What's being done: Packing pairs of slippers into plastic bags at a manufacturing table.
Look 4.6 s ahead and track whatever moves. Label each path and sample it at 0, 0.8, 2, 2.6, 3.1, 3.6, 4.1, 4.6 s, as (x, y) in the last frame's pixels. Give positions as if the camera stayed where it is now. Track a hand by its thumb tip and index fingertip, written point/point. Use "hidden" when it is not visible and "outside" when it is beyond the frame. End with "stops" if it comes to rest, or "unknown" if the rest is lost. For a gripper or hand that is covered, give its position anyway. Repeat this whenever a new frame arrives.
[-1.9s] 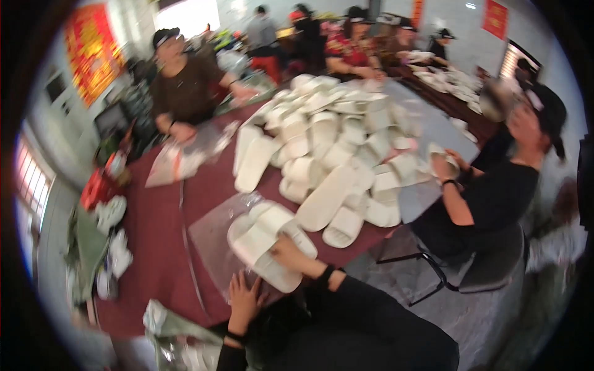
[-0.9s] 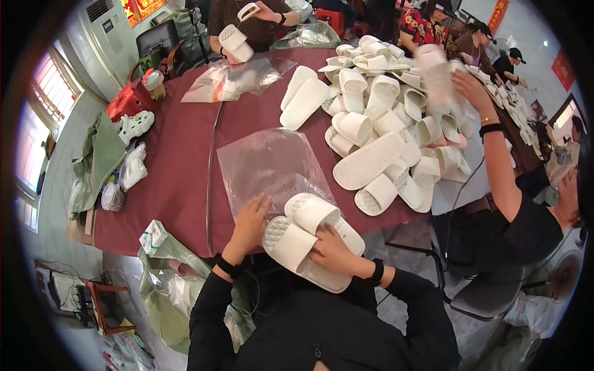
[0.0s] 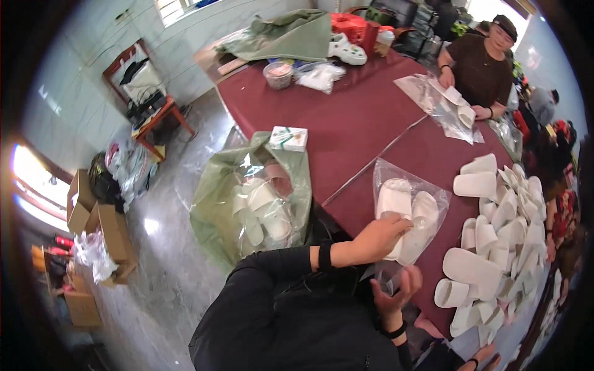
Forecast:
pair of white slippers: (407, 215) (284, 218) (247, 227) hidden hidden hidden hidden hidden
clear plastic bag: (408, 211) (300, 214) (254, 225) hidden hidden hidden hidden hidden
large green woven sack: (251, 202) (238, 207) (251, 208) (274, 171) hidden hidden hidden (261, 195)
left hand: (402, 238)/(412, 227) (199, 217)/(188, 212) (195, 200)/(195, 199) (273, 140)/(275, 142) (370, 123)/(368, 123) (374, 122)/(370, 120) (371, 138)/(366, 134) (251, 186)/(245, 182)
right hand: (379, 278)/(405, 261) (347, 212)/(341, 202) (290, 265)/(283, 255) (287, 238)/(289, 236) (289, 239)/(293, 237) (289, 234)/(293, 231) (290, 238)/(296, 233) (333, 251)/(333, 231)

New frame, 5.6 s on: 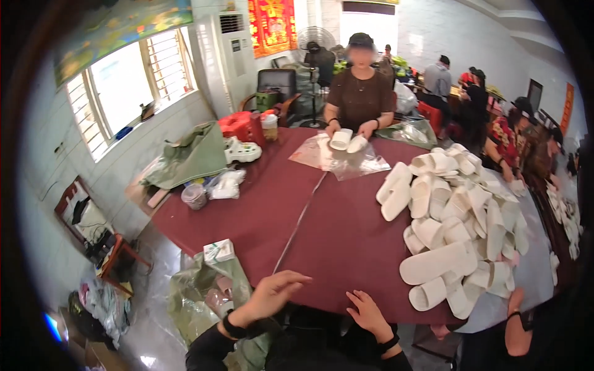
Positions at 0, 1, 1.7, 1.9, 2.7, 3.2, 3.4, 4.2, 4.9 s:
left hand: (301, 285)/(309, 277) outside unknown
right hand: (348, 307)/(348, 293) (338, 301)/(340, 289) (331, 299)/(333, 285) (333, 299)/(334, 286) (430, 286)/(442, 268) (400, 268)/(415, 253) (405, 262)/(418, 246) (379, 292)/(389, 278) (378, 290)/(388, 277)

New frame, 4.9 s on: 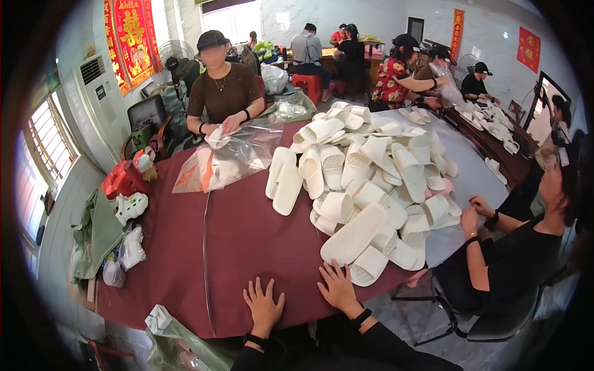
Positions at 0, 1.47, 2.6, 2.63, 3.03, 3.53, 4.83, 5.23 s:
stack of clear plastic bags: (447, 88) (447, 88) (447, 88) (447, 88) (447, 88) (400, 120) (222, 234) (229, 261)
left hand: (283, 295)/(272, 281) (284, 294)/(271, 279) (288, 292)/(271, 277) (288, 292)/(271, 277) (294, 292)/(278, 276) (284, 302)/(268, 285) (229, 285)/(244, 268) (230, 294)/(239, 285)
right hand: (320, 284)/(323, 267) (321, 283)/(323, 268) (333, 158)/(346, 158) (332, 155)/(346, 156) (375, 144)/(389, 135) (384, 124)/(396, 132) (266, 239)/(261, 234) (275, 272)/(273, 267)

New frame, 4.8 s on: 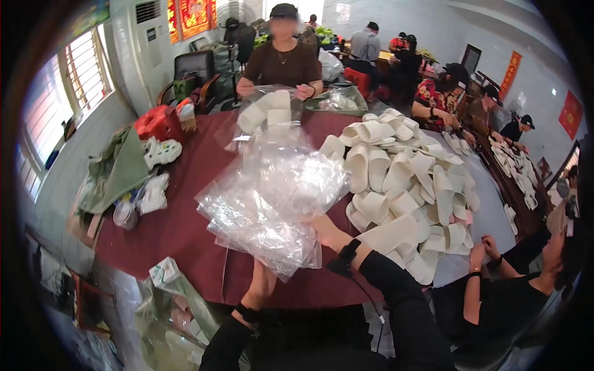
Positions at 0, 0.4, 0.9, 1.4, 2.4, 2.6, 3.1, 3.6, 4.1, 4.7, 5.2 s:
stack of clear plastic bags: (274, 204) (266, 232) (266, 237) (250, 245) (261, 240) (261, 248) (281, 245) (274, 246) (286, 255) (279, 245) (278, 268)
left hand: (257, 255)/(272, 241) (249, 263)/(259, 257) (257, 267)/(255, 263) (252, 273)/(249, 268) (241, 266)/(239, 258) (218, 285)/(219, 277) (243, 247)/(250, 238) (225, 238)/(232, 229) (201, 238)/(207, 231) (209, 247)/(218, 243) (229, 284)/(237, 281)
right hand: (300, 219)/(296, 213) (297, 252)/(295, 247) (308, 248)/(314, 240) (317, 240)/(319, 218) (287, 242)/(287, 220) (276, 246)/(282, 225) (288, 238)/(310, 217) (283, 249)/(294, 239) (313, 259)/(306, 263) (307, 266)/(302, 259) (315, 277)/(308, 279)

